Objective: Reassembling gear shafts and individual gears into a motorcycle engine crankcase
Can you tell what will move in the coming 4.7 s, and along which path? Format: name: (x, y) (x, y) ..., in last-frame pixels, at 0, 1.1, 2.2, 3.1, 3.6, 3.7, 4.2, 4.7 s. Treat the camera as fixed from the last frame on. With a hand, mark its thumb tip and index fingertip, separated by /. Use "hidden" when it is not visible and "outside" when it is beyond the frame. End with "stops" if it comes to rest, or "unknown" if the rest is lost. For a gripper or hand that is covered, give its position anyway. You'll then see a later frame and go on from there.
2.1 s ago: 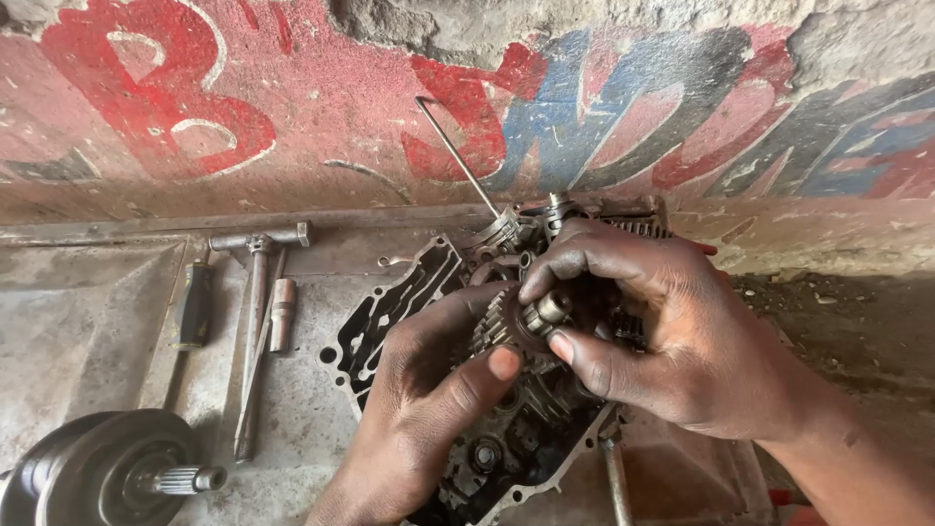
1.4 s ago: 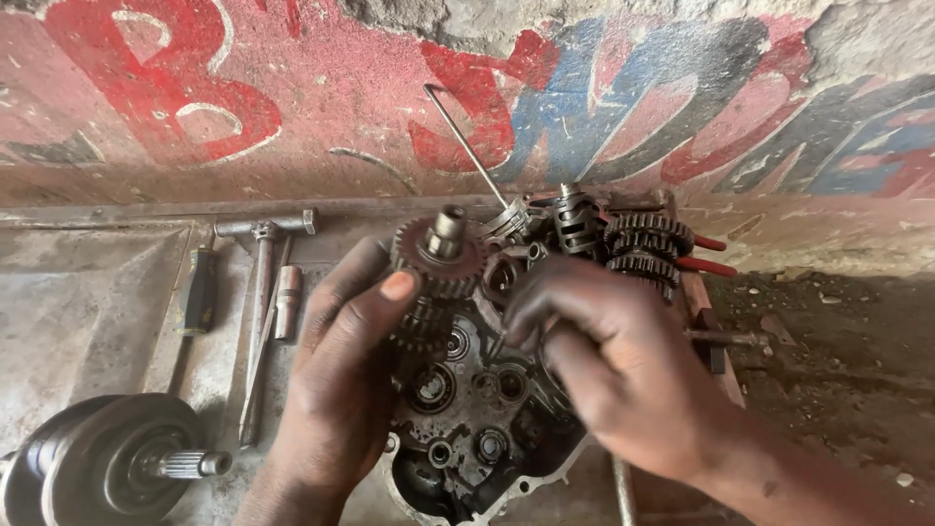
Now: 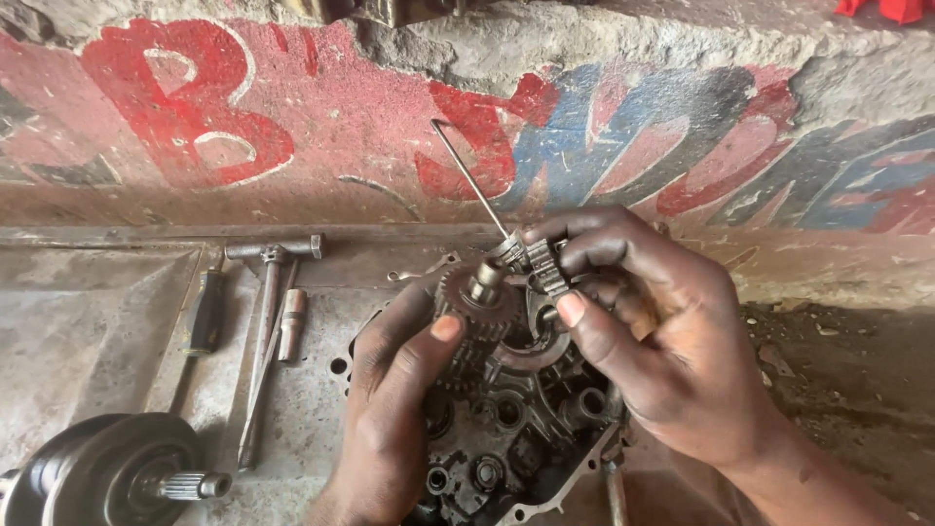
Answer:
slim gear shaft with small gears: (472, 321) (518, 357) (513, 359) (505, 351) (479, 343) (469, 339) (477, 347) (470, 352)
small steel pinion gear: (546, 267) (548, 338) (536, 342) (536, 327) (479, 278) (457, 265) (457, 269) (449, 273)
left hand: (456, 322)/(495, 272) (503, 372)/(547, 337) (499, 373)/(537, 325) (539, 373)/(542, 293) (455, 318)/(471, 250) (439, 309)/(453, 246) (442, 303)/(461, 262) (434, 297)/(467, 273)
right hand: (567, 298)/(555, 275) (569, 357)/(526, 318) (558, 365)/(521, 299) (561, 349)/(528, 290) (551, 333)/(527, 262) (542, 341)/(513, 277) (507, 389)/(493, 278) (500, 392)/(497, 280)

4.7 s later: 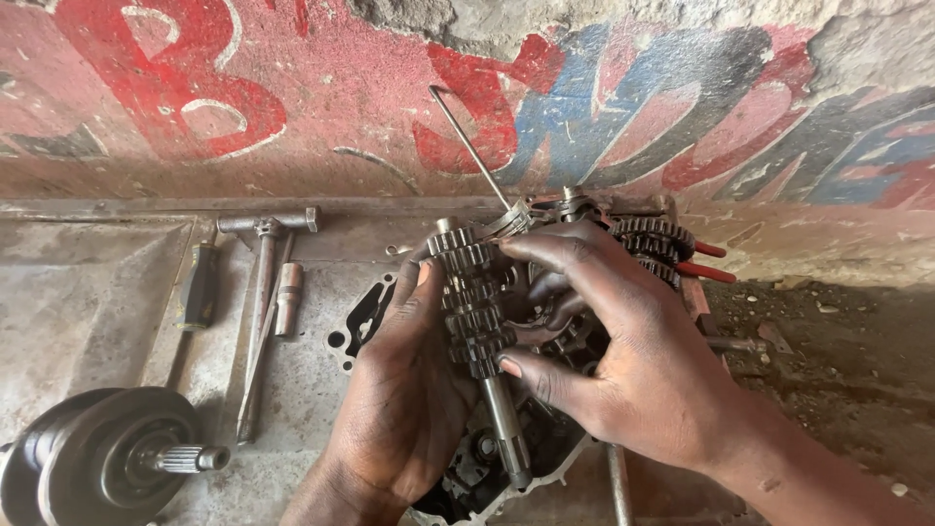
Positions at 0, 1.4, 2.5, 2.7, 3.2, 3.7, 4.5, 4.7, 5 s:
slim gear shaft with small gears: (473, 321) (518, 338) (379, 314) (393, 319) (434, 340) (377, 306) (323, 282) (326, 282) (333, 280)
small steel pinion gear: (451, 240) (493, 267) (351, 212) (373, 219) (432, 239) (321, 216) (242, 213) (246, 213) (255, 215)
thin metal washer: hidden hidden hidden hidden hidden (487, 377) (456, 389) stops
left hand: (435, 265)/(470, 240) (463, 284)/(499, 250) (308, 223)/(397, 216) (329, 228)/(406, 216) (391, 244)/(466, 237) (278, 221)/(356, 199) (200, 226)/(274, 192) (204, 231)/(278, 190) (215, 225)/(285, 195)
right hand: (504, 362)/(501, 246) (495, 330)/(532, 250) (484, 424)/(468, 416) (510, 383)/(505, 424) (526, 382)/(517, 412) (496, 381)/(502, 384) (460, 403)/(461, 376) (459, 421)/(456, 373) (459, 416)/(453, 372)

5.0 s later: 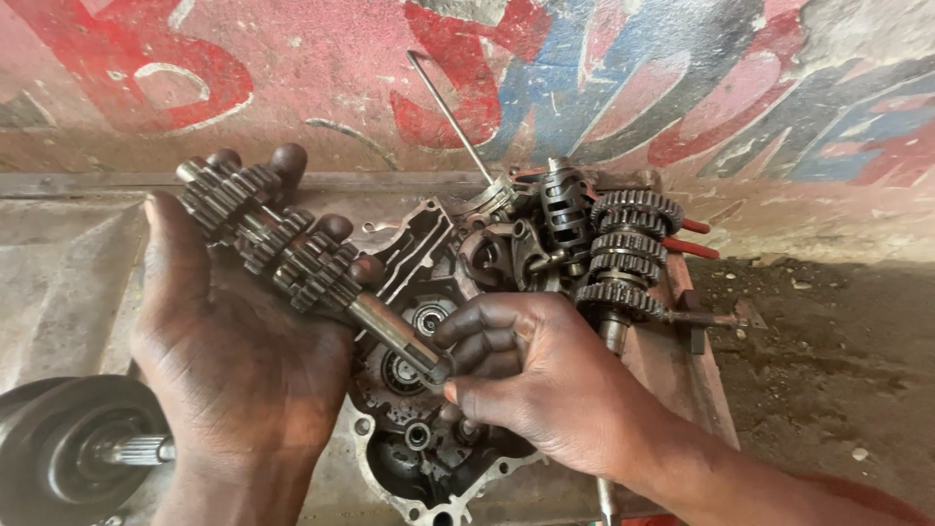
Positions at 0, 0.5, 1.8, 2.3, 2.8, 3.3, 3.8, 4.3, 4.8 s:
slim gear shaft with small gears: (298, 257) (314, 256) (306, 254) (302, 254) (309, 257) (306, 257) (300, 259) (313, 262) (357, 259)
small steel pinion gear: (205, 184) (215, 180) (207, 190) (203, 193) (209, 194) (205, 194) (198, 202) (214, 206) (257, 206)
thin metal washer: (441, 374) (449, 358) (442, 351) (442, 349) (449, 351) (443, 346) (445, 337) (451, 337) (450, 310)
left hand: (156, 195)/(239, 163) (170, 197)/(249, 168) (166, 204)/(247, 175) (166, 203)/(257, 171) (176, 202)/(253, 180) (170, 204)/(253, 185) (167, 211)/(242, 193) (177, 211)/(266, 190) (217, 210)/(343, 177)
right hand: (438, 398)/(432, 354) (443, 380)/(440, 348) (440, 364)/(456, 332) (443, 357)/(449, 328) (435, 369)/(458, 336) (425, 376)/(454, 337) (430, 365)/(451, 323) (434, 362)/(452, 319) (442, 334)/(455, 300)

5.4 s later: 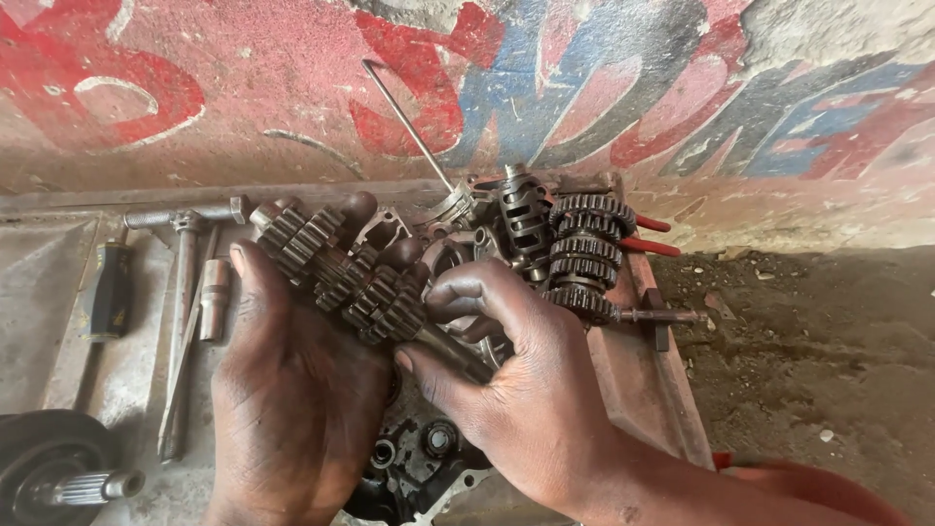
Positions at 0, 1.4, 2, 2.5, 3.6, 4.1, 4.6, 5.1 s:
slim gear shaft with small gears: (370, 297) (375, 298) (382, 301) (383, 296) (368, 291) (336, 284) (334, 284) (392, 303)
small steel pinion gear: (280, 229) (290, 232) (300, 234) (305, 234) (284, 234) (236, 230) (247, 235) (324, 233)
left hand: (235, 248)/(332, 212) (246, 245)/(331, 204) (257, 248)/(336, 218) (270, 254)/(320, 221) (249, 252)/(319, 221) (194, 242)/(286, 212) (206, 237)/(280, 225) (308, 241)/(392, 208)
right hand: (403, 354)/(425, 315) (408, 364)/(434, 340) (414, 356)/(428, 324) (414, 357)/(429, 295) (410, 347)/(433, 320) (451, 299)/(463, 240) (519, 229)/(512, 216) (421, 366)/(427, 319)

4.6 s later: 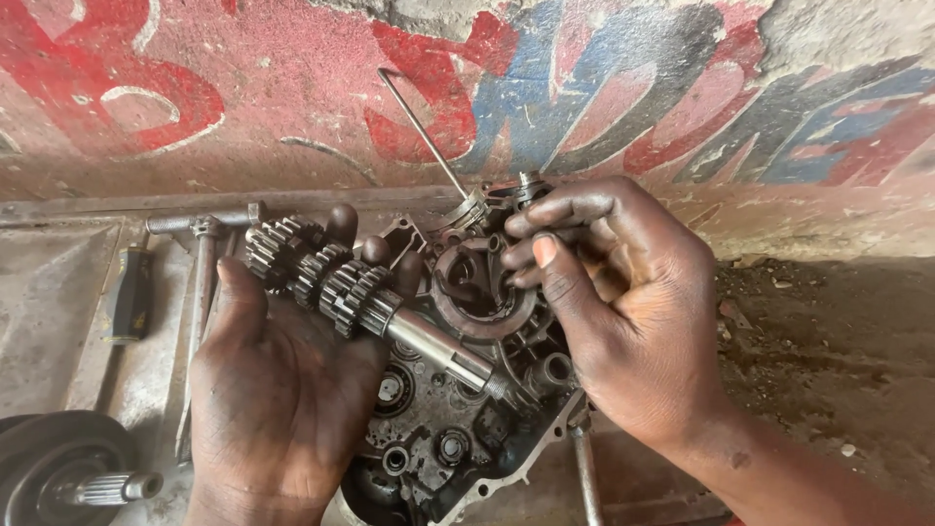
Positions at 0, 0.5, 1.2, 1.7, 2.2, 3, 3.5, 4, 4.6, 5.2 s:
slim gear shaft with small gears: (349, 292) (407, 312) (390, 349) (391, 350) (388, 347) (431, 364) stops
gear shaft with large gears: (602, 276) (602, 276) (602, 276) (602, 276) (606, 277) (606, 275) (567, 340) (530, 364) (522, 349) (519, 344)
small steel pinion gear: (264, 244) (340, 242) (360, 252) (360, 256) (359, 253) (432, 271) (443, 275) (437, 268) stops
left hand: (225, 246)/(297, 234) (324, 250)/(408, 217) (310, 263)/(404, 260) (314, 263)/(396, 258) (314, 256)/(402, 251) (398, 273)/(471, 273) (420, 272)/(471, 268) (433, 236)/(470, 213) (447, 173)/(490, 155) (436, 261)/(471, 235)
right hand: (535, 240)/(528, 226) (435, 375)/(441, 329) (458, 338)/(484, 357) (620, 198)/(640, 161) (549, 320)/(634, 182) (548, 322)/(615, 192) (532, 439)/(556, 227) (485, 470)/(516, 281) (463, 475)/(493, 274) (474, 441)/(504, 254)

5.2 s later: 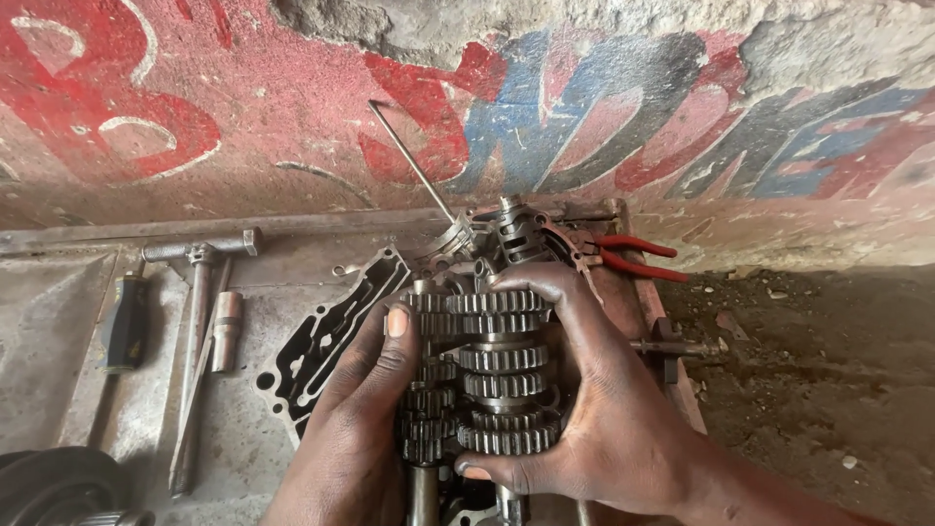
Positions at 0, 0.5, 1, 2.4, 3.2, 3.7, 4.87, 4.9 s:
left hand: (423, 298)/(459, 268) (430, 292)/(466, 262) (425, 330)/(453, 295) (435, 365)/(442, 287) (440, 365)/(449, 287) (443, 362)/(448, 297) (444, 330)/(452, 276) (446, 323)/(454, 269)
right hand: (464, 476)/(491, 287) (469, 469)/(495, 289) (471, 467)/(493, 288) (475, 460)/(500, 284) (530, 394)/(492, 282) (510, 418)/(486, 281) (532, 320)/(491, 293) (531, 320)/(490, 293)

